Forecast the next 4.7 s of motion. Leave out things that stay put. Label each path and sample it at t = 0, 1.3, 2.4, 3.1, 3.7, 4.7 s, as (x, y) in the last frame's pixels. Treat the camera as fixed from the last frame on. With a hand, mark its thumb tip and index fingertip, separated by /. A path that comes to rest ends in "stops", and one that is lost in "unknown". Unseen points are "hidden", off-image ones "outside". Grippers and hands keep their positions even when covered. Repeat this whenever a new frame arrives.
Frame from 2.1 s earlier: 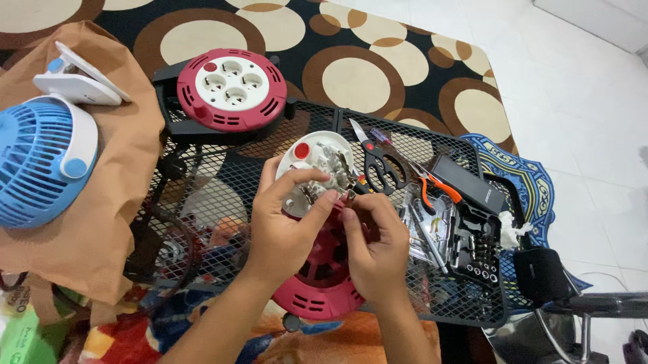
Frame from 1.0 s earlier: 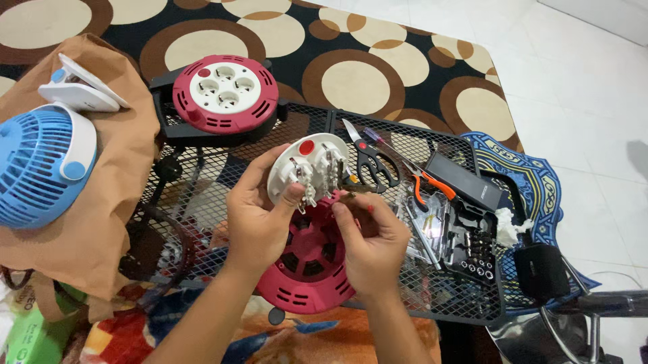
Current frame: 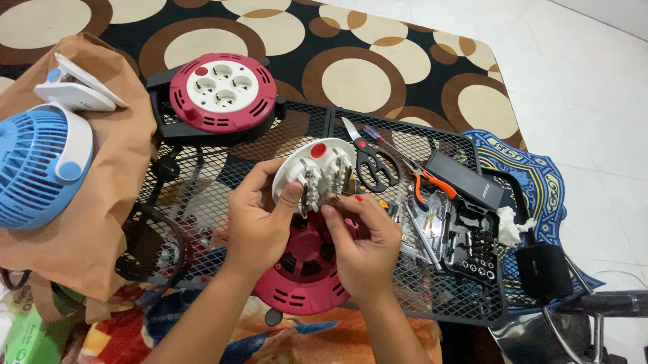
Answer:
round white socket plate: (315, 175) (323, 179) (318, 177) (321, 179) (323, 180) (284, 168)
brass contact strips: (340, 192) (334, 197) (335, 196) (334, 198) (334, 198) (321, 196)
left hand: (300, 184)/(300, 167) (312, 195)/(311, 184) (306, 191)/(303, 179) (311, 198)/(309, 189) (312, 199)/(310, 189) (260, 171)/(260, 163)

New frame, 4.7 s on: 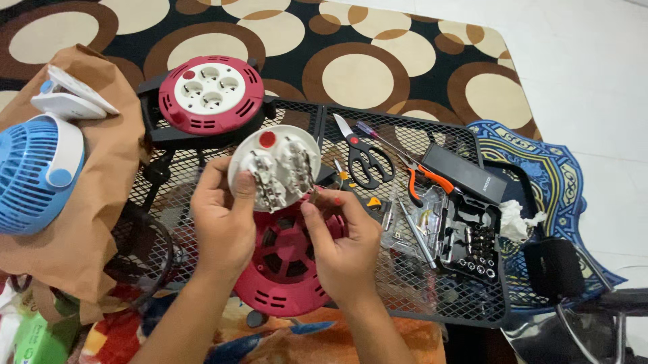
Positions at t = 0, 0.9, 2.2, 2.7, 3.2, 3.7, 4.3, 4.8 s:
round white socket plate: (274, 168) (248, 169) (269, 177) (261, 175) (275, 179) (262, 159) stops
brass contact strips: (312, 195) (276, 199) (302, 201) (294, 198) (308, 197) (310, 191) (305, 204) (306, 200)
left hand: (249, 171)/(251, 164) (213, 170)/(216, 162) (245, 175)/(239, 148) (229, 171)/(228, 149) (252, 168)/(245, 150) (293, 197)/(293, 186) (282, 226)/(282, 198) (286, 223)/(281, 216)
right hand: (308, 205)/(312, 196) (280, 213)/(276, 204) (307, 204)/(316, 179) (298, 205)/(293, 192) (314, 203)/(320, 174) (319, 202)/(319, 176) (315, 203)/(315, 176) (323, 196)/(326, 172)

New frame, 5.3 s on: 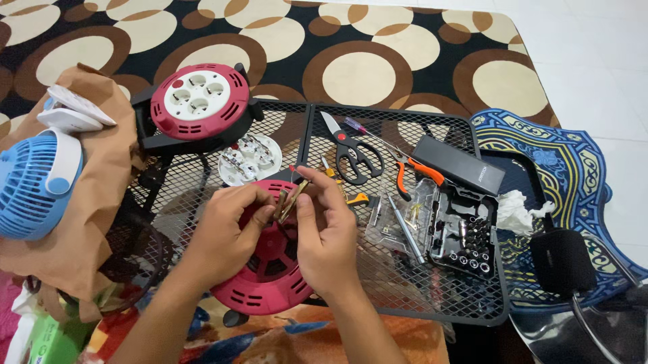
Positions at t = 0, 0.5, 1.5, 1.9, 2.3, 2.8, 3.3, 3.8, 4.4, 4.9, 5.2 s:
brass contact strips: (289, 200) (290, 197) (294, 196) (270, 196) (256, 195) (247, 198) (247, 199) (244, 201) (255, 203) (251, 192) (249, 196)
left hand: (271, 209)/(269, 206) (270, 206)/(268, 199) (293, 216)/(292, 197) (280, 211)/(284, 200) (263, 213)/(270, 198) (252, 216)/(258, 203) (256, 217)/(254, 206) (265, 217)/(261, 208) (268, 211)/(268, 204) (257, 205)/(242, 193) (245, 206)/(221, 185)
right hand: (301, 195)/(298, 171) (305, 194)/(304, 172) (301, 199)/(301, 192) (298, 204)/(283, 185) (285, 208)/(275, 181) (270, 214)/(272, 184) (271, 217)/(275, 181) (282, 215)/(289, 180) (293, 214)/(292, 206) (278, 214)/(276, 209) (273, 216)/(270, 208)

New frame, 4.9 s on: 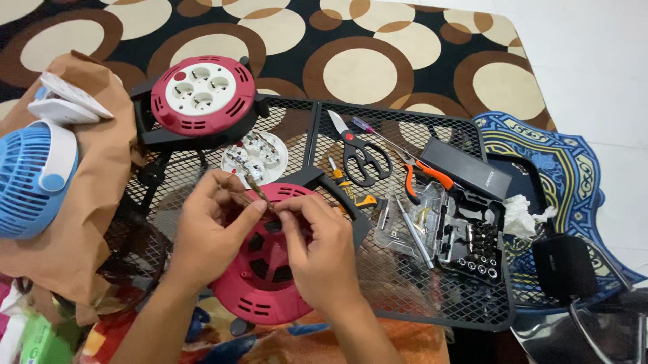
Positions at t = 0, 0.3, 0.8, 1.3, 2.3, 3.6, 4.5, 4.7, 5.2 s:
brass contact strips: (255, 191) (253, 196) (256, 199) (255, 211) (270, 205) (271, 198) (273, 203) stops
left hand: (260, 204)/(245, 192) (249, 205)/(223, 183) (248, 215)/(247, 191) (257, 227)/(263, 205) (262, 213)/(263, 217) (268, 213)/(263, 207) (272, 208)/(268, 209) (272, 207)/(267, 211) (268, 207)/(275, 201)
right hand: (284, 215)/(282, 209) (279, 217)/(276, 208) (276, 214)/(282, 196) (273, 217)/(286, 197) (274, 222)/(278, 218) (276, 219)/(279, 216) (277, 221)/(282, 212) (275, 228)/(283, 216) (282, 218)/(285, 214)

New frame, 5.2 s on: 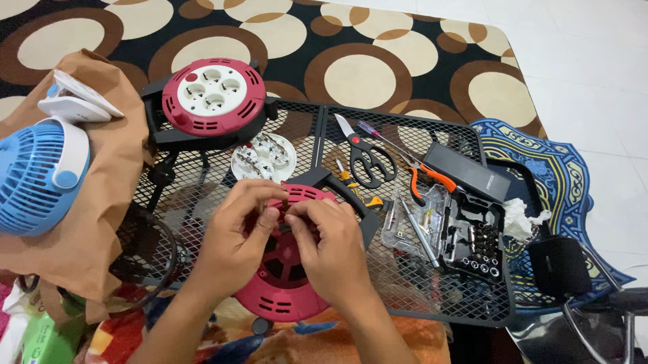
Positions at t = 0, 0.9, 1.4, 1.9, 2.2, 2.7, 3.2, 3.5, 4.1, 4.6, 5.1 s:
left hand: (277, 207)/(283, 202) (275, 217)/(278, 207) (268, 214)/(267, 208) (270, 210)/(267, 211) (271, 206)/(271, 212) (283, 216)/(280, 208) (284, 210)/(281, 207) (284, 208)/(282, 208) (265, 207)/(265, 206) (263, 206)/(262, 211) (266, 211)/(281, 200)
right hand: (290, 218)/(293, 214) (286, 218)/(285, 215) (280, 218)/(283, 215) (275, 222)/(283, 219) (282, 221)/(285, 218) (292, 220)/(297, 215) (294, 221)/(297, 216) (291, 222)/(292, 216) (272, 222)/(278, 213) (272, 223)/(277, 215) (294, 220)/(295, 213)

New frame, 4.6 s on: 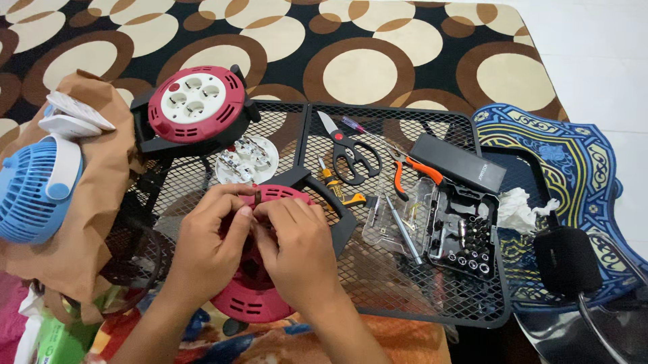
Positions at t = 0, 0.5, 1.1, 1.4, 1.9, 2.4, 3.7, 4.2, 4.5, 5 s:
brass contact strips: (257, 201) (268, 202) (273, 202) (273, 201) (268, 202) (260, 206) (262, 206) (255, 206) (269, 204) (264, 200)
left hand: (248, 208)/(249, 213) (252, 213)/(266, 202) (261, 207)/(253, 175) (261, 203)/(258, 179) (253, 201)/(262, 181) (256, 200)/(266, 185) (254, 199)/(260, 182) (249, 204)/(250, 185) (255, 220)/(262, 214) (262, 221)/(258, 207)
right hand: (255, 224)/(260, 216) (278, 220)/(279, 214) (289, 227)/(288, 219) (283, 230)/(280, 221) (271, 230)/(271, 225) (266, 230)/(266, 222) (269, 230)/(272, 225) (277, 223)/(280, 219) (273, 219)/(277, 214) (272, 217)/(276, 210)

